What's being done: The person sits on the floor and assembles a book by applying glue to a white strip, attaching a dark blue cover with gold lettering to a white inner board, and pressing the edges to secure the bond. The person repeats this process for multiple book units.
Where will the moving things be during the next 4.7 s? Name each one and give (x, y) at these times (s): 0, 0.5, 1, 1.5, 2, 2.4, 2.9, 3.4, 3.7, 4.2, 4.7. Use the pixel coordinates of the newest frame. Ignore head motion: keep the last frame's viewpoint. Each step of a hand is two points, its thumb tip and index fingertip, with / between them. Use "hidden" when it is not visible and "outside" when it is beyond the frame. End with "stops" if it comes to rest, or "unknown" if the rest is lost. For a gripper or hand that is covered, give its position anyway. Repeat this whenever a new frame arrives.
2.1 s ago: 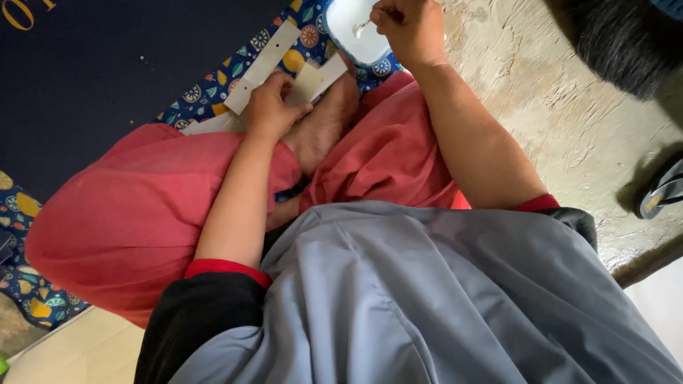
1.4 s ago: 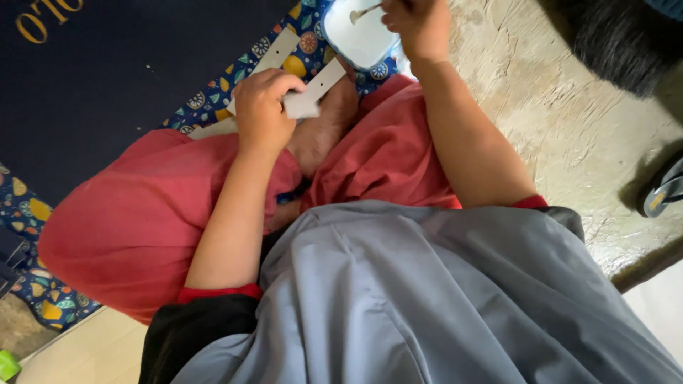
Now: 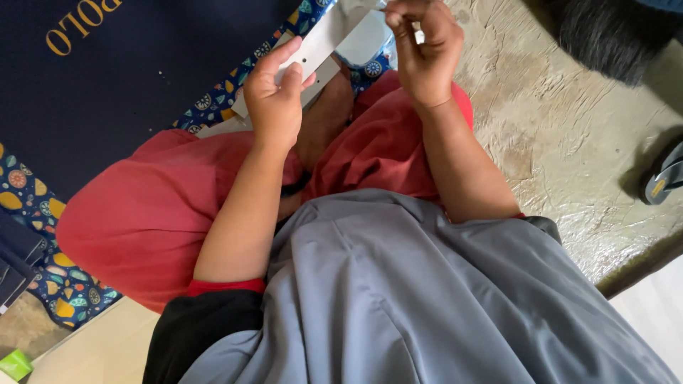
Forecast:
white strip with punched holes: (318, 45) (309, 38) (308, 38) (312, 42) (304, 38) (313, 41) (289, 91) (299, 115) stops
thin glue brush: (370, 6) (358, 20) (348, 59) (362, 13) (316, 64) (318, 59) (372, 32) hidden hidden hidden hidden
navy cover sheet with gold POLO lettering: (123, 69) (123, 69) (123, 69) (123, 69) (123, 69) (123, 69) (123, 69) (123, 69) (106, 2) outside outside
left hand: (296, 65)/(301, 43) (285, 60)/(290, 37) (282, 63)/(284, 40) (284, 67)/(287, 45) (274, 68)/(274, 40) (278, 74)/(259, 35) (255, 110)/(258, 91) (255, 110)/(245, 97) (257, 70)/(240, 44) (254, 24)/(238, 20) outside
right hand: (390, 12)/(391, 19) (387, 35)/(376, 42) (383, 53)/(358, 62) (384, 31)/(372, 31) (340, 85)/(329, 90) (370, 79)/(333, 92) (387, 29)/(383, 22) outside outside outside outside

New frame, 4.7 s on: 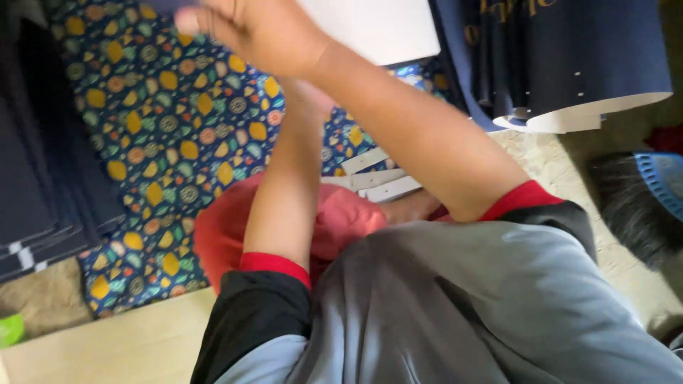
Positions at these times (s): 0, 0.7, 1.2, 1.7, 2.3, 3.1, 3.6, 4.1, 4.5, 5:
navy cover sheet with gold POLO lettering: (357, 23) (263, 82) (295, 80) (300, 76) (297, 75) (491, 67) (518, 61) (519, 60) (520, 57) (517, 55)
left hand: (316, 47)/(337, 32) (203, 128)/(193, 128) (269, 122)/(234, 136) (270, 109)/(225, 112) (299, 117)/(276, 123) (459, 81)/(418, 64) (486, 104)/(466, 81) (471, 106)/(470, 77) (490, 99)/(471, 67) (507, 101)/(482, 59)
right hand: (185, 25)/(189, 28) (271, 78)/(271, 79) (332, 113)/(376, 107) (329, 139)/(326, 124) (349, 114)/(371, 127) (563, 74)/(579, 71) (535, 92)/(555, 98) (533, 100)/(549, 100) (547, 91)/(554, 108) (549, 91)/(562, 104)

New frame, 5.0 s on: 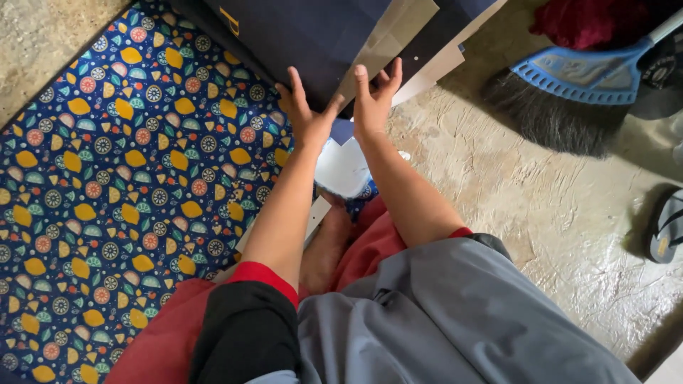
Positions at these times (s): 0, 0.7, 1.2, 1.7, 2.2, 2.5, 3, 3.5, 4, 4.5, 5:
navy cover sheet with gold POLO lettering: (320, 43) (309, 38) (307, 48) (306, 51) (302, 52) (295, 59) (305, 50) (310, 57) (312, 50) (383, 39) (405, 37)
left hand: (339, 94)/(290, 68) (311, 111)/(311, 83) (322, 108)/(292, 72) (321, 106)/(278, 72) (283, 118)/(264, 75) (261, 130)/(257, 86) (313, 100)/(284, 71) (294, 92)/(258, 99) (329, 76)/(296, 90) (363, 69)/(311, 48) (392, 88)/(349, 40)
right hand: (363, 69)/(399, 60) (341, 92)/(345, 80) (368, 73)/(367, 71) (389, 56)/(377, 72) (385, 64)/(384, 61) (366, 67)/(377, 54) (408, 62)/(437, 61) (410, 55)/(430, 76) (392, 70)/(391, 85) (369, 107)/(371, 115) (419, 81)/(417, 99)

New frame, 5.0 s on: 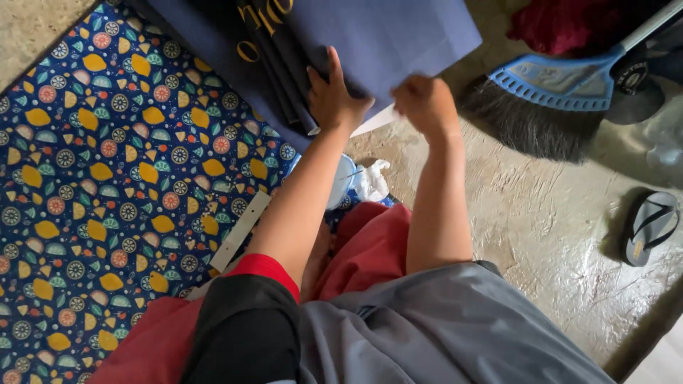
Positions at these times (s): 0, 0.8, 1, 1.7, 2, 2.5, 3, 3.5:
navy cover sheet with gold POLO lettering: (384, 45) (375, 50) (368, 53) (368, 46) (368, 46) hidden hidden hidden
left hand: (373, 95)/(328, 48) (345, 70)/(304, 60) (340, 74)/(301, 66) (335, 76)/(296, 60) (259, 128)/(245, 110) (73, 376)/outside outside outside
right hand: (398, 91)/(397, 109) (410, 52)/(422, 32) (404, 55)/(414, 33) (376, 53)/(380, 35) (273, 109)/(261, 100) (108, 364)/(100, 369) outside outside

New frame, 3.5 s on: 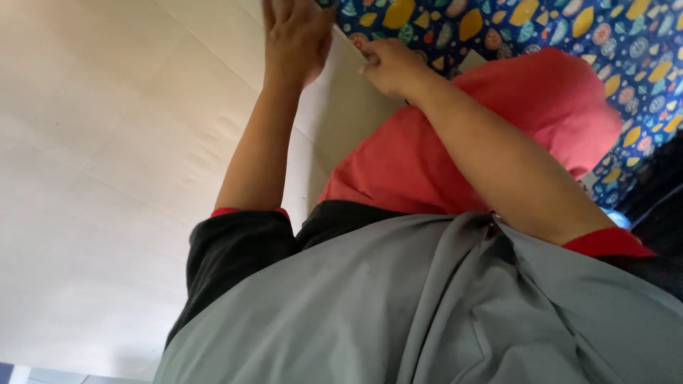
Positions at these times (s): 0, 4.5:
stack of large off-white sheets: (128, 171) outside
left hand: (326, 27)/(336, 10) (621, 35)/outside
right hand: (362, 66)/(360, 56) outside

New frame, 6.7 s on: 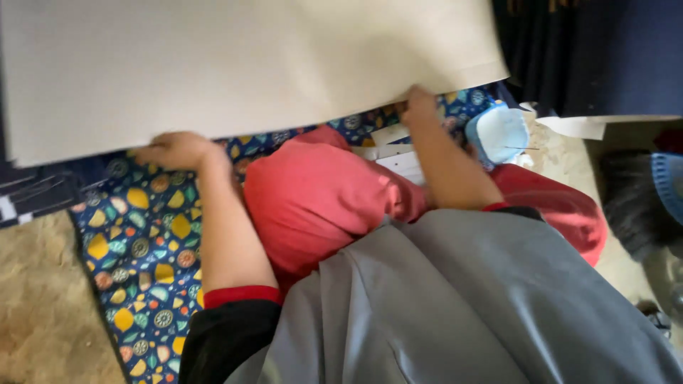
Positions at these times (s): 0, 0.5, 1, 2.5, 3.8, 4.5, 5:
stack of large off-white sheets: (245, 64) (259, 52) (259, 61) (264, 76) (254, 62) (262, 64) (263, 60)
left hand: (159, 132)/(136, 136) (152, 103)/(102, 111) (190, 134)/(158, 125) (269, 129)/(265, 99) (260, 130)/(263, 123) stops
right hand: (401, 110)/(414, 96) (404, 95)/(411, 90) (416, 79)/(421, 78) (414, 102)/(413, 86) (419, 77)/(415, 80) (440, 83)/(431, 99) (445, 52)/(443, 57)

